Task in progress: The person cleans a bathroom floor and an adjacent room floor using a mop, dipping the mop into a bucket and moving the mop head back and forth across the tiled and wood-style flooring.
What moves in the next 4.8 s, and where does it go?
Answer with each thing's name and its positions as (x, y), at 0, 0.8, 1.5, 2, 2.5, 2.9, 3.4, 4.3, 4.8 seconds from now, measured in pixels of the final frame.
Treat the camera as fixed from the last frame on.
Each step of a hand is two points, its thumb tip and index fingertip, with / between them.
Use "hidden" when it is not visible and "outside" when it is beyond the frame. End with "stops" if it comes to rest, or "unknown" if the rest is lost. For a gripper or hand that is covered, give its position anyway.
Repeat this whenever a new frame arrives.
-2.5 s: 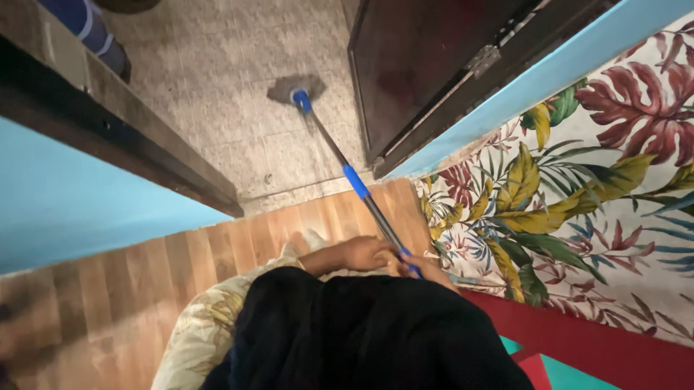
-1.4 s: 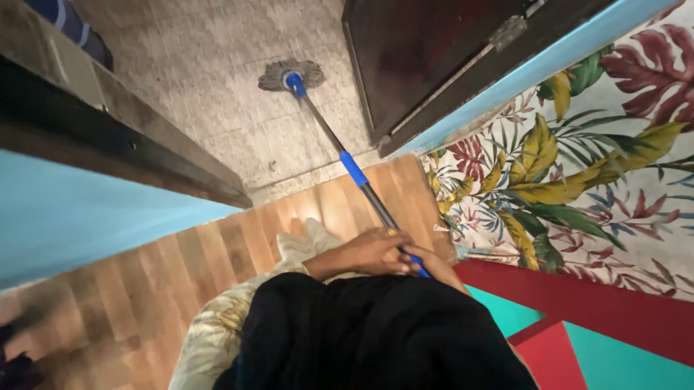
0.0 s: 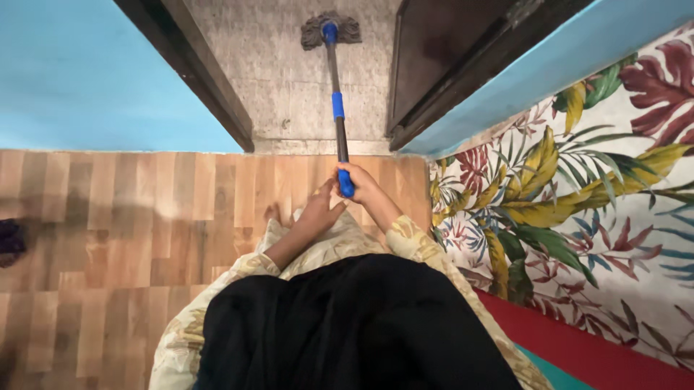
mop with blue and metal handle and grey head: (338, 105) (316, 110) (305, 151) (307, 113) (310, 132) (315, 104) (313, 128) (311, 129) (315, 105)
left hand: (347, 205)/(337, 176) (315, 190)/(309, 172) (282, 256)/(276, 235) (298, 198)/(298, 183) (292, 230)/(299, 230) (312, 188)/(315, 183) (306, 232)/(309, 219) (303, 230)/(305, 221) (320, 183)/(326, 177)
right hand: (337, 162)/(333, 170) (304, 177)/(303, 187) (281, 248)/(271, 230) (305, 216)/(287, 180) (284, 259)/(264, 226) (293, 212)/(284, 187) (299, 254)/(280, 224) (293, 256)/(276, 221) (302, 205)/(293, 180)

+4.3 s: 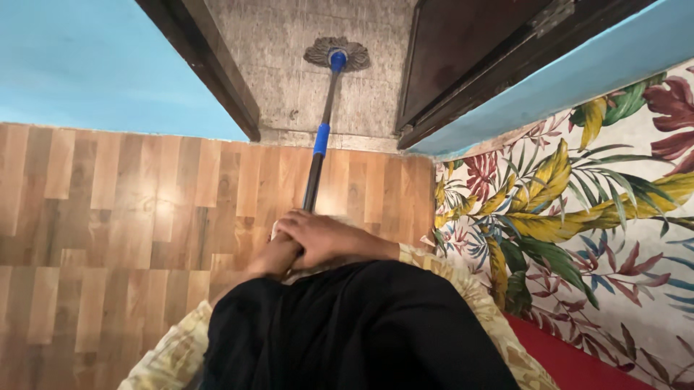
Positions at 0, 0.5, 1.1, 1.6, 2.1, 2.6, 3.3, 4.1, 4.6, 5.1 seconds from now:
mop with blue and metal handle and grey head: (321, 139) (324, 113) (327, 131) (328, 118) (325, 119) (327, 121) (326, 117) (323, 119) stops
left hand: (302, 239)/(304, 230) (321, 191)/(326, 185) (313, 217)/(320, 208) (317, 198)/(324, 193) (310, 206)/(314, 198) (313, 206)/(317, 200) (315, 192)/(319, 185) (308, 205)/(313, 195) (297, 210)/(302, 200) (299, 201)/(303, 194)
right hand: (295, 268)/(279, 231) (303, 213)/(295, 187) (305, 246)/(291, 212) (303, 227)/(294, 196) (300, 234)/(289, 204) (302, 231)/(291, 201) (303, 213)/(294, 187) (299, 227)/(284, 200) (286, 236)/(274, 202) (286, 226)/(276, 199)

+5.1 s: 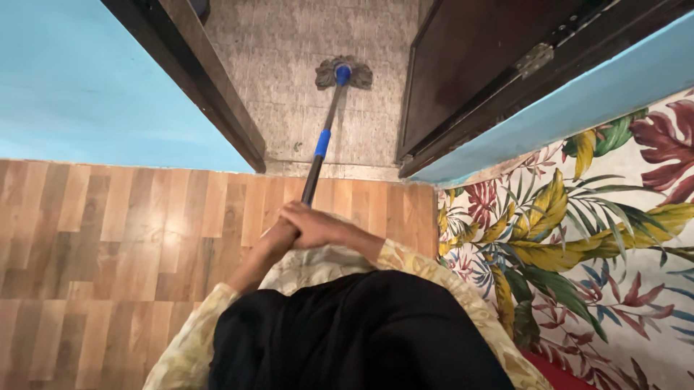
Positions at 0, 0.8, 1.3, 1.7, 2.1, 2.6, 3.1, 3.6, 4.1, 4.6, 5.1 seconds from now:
mop with blue and metal handle and grey head: (323, 143) (326, 150) (325, 140) (322, 154) (330, 128) (389, 177) (381, 177) (385, 182) (363, 149) (348, 153) (319, 109)
left hand: (303, 223)/(308, 216) (295, 237)/(299, 230) (305, 226)/(309, 224) (297, 253)/(301, 244) (323, 205)/(321, 193) (410, 271)/(414, 262) (403, 276)/(414, 259) (398, 271)/(404, 247) (377, 252)/(383, 230) (365, 233)/(376, 219) (340, 212)/(347, 199)
right hand: (291, 247)/(281, 220) (292, 268)/(280, 233) (295, 252)/(285, 222) (286, 279)/(274, 239) (320, 213)/(321, 188) (425, 257)/(418, 254) (410, 248)/(400, 256) (414, 266)/(414, 269) (375, 226)/(369, 226) (372, 246)/(370, 244) (333, 200)/(328, 189)

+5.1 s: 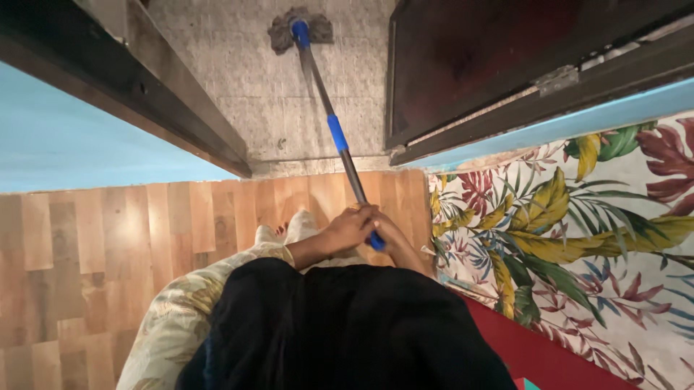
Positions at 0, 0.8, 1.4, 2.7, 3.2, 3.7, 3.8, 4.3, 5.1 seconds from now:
mop with blue and metal handle and grey head: (337, 133) (337, 152) (367, 113) (387, 78) (353, 49) (344, 89) (339, 85) (337, 88) (348, 69)
left hand: (376, 227)/(379, 214) (373, 245)/(383, 229) (402, 187)/(398, 170) (442, 161)/(429, 139) (373, 156)/(356, 153) (355, 178)/(334, 164) (350, 175)/(329, 161) (342, 175)/(325, 158) (346, 159)/(331, 139)
right hand: (364, 217)/(356, 207) (367, 229)/(360, 225) (404, 180)/(405, 184) (422, 152)/(419, 154) (362, 108)/(361, 118) (335, 165)/(342, 178) (339, 160)/(344, 172) (352, 160)/(335, 141) (360, 143)/(341, 125)

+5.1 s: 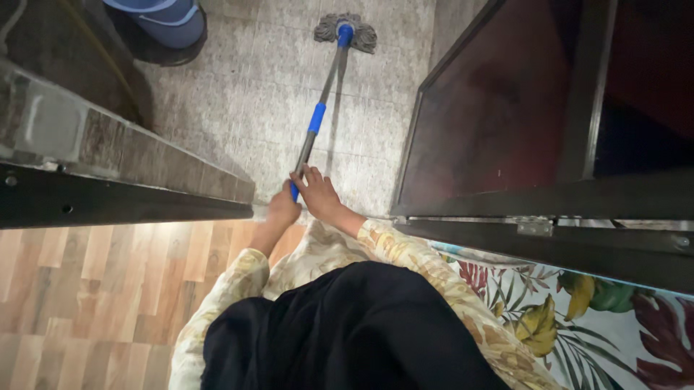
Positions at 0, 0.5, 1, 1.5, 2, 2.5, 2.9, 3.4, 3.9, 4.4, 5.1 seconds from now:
mop with blue and metal handle and grey head: (317, 118) (302, 162) (326, 114) (319, 160) (335, 121) (322, 155) (334, 123) (326, 146) (324, 141) (360, 174) (366, 189)
left hand: (295, 205)/(286, 180) (247, 276)/(243, 238) (296, 205)/(290, 177) (261, 273)/(256, 235) (296, 207)/(291, 180) (263, 257)/(263, 222) (291, 213)/(289, 185) (263, 243)/(265, 210) (274, 232)/(271, 204) (346, 279)/(345, 264) (343, 305)/(353, 269)
right hand: (308, 195)/(292, 174) (261, 250)/(256, 239) (310, 187)/(295, 164) (274, 246)/(274, 236) (311, 180)/(307, 168) (279, 224)/(278, 215) (302, 191)/(293, 177) (281, 218)/(278, 213) (287, 192)/(290, 184) (353, 247)/(349, 253) (354, 258)/(352, 255)

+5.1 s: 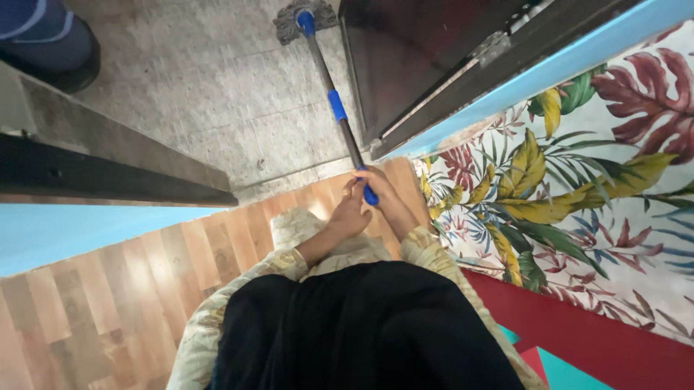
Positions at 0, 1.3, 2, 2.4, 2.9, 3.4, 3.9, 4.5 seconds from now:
mop with blue and metal handle and grey head: (337, 105) (433, 164) (464, 209) (514, 277) (468, 231) (480, 279) (428, 214) (458, 247)
left hand: (368, 214)/(361, 180) (469, 249)/(474, 226) (519, 297)/(511, 271) (562, 356)/(584, 335) (519, 313)/(518, 283) (544, 362)/(566, 356) (468, 285)/(476, 272) (517, 332)/(525, 318)
right hand: (357, 174)/(355, 173) (475, 245)/(470, 245) (506, 271)/(499, 271) (607, 365)/(600, 363) (520, 304)/(518, 305) (553, 360)/(547, 350) (476, 297)/(476, 294) (546, 347)/(526, 326)

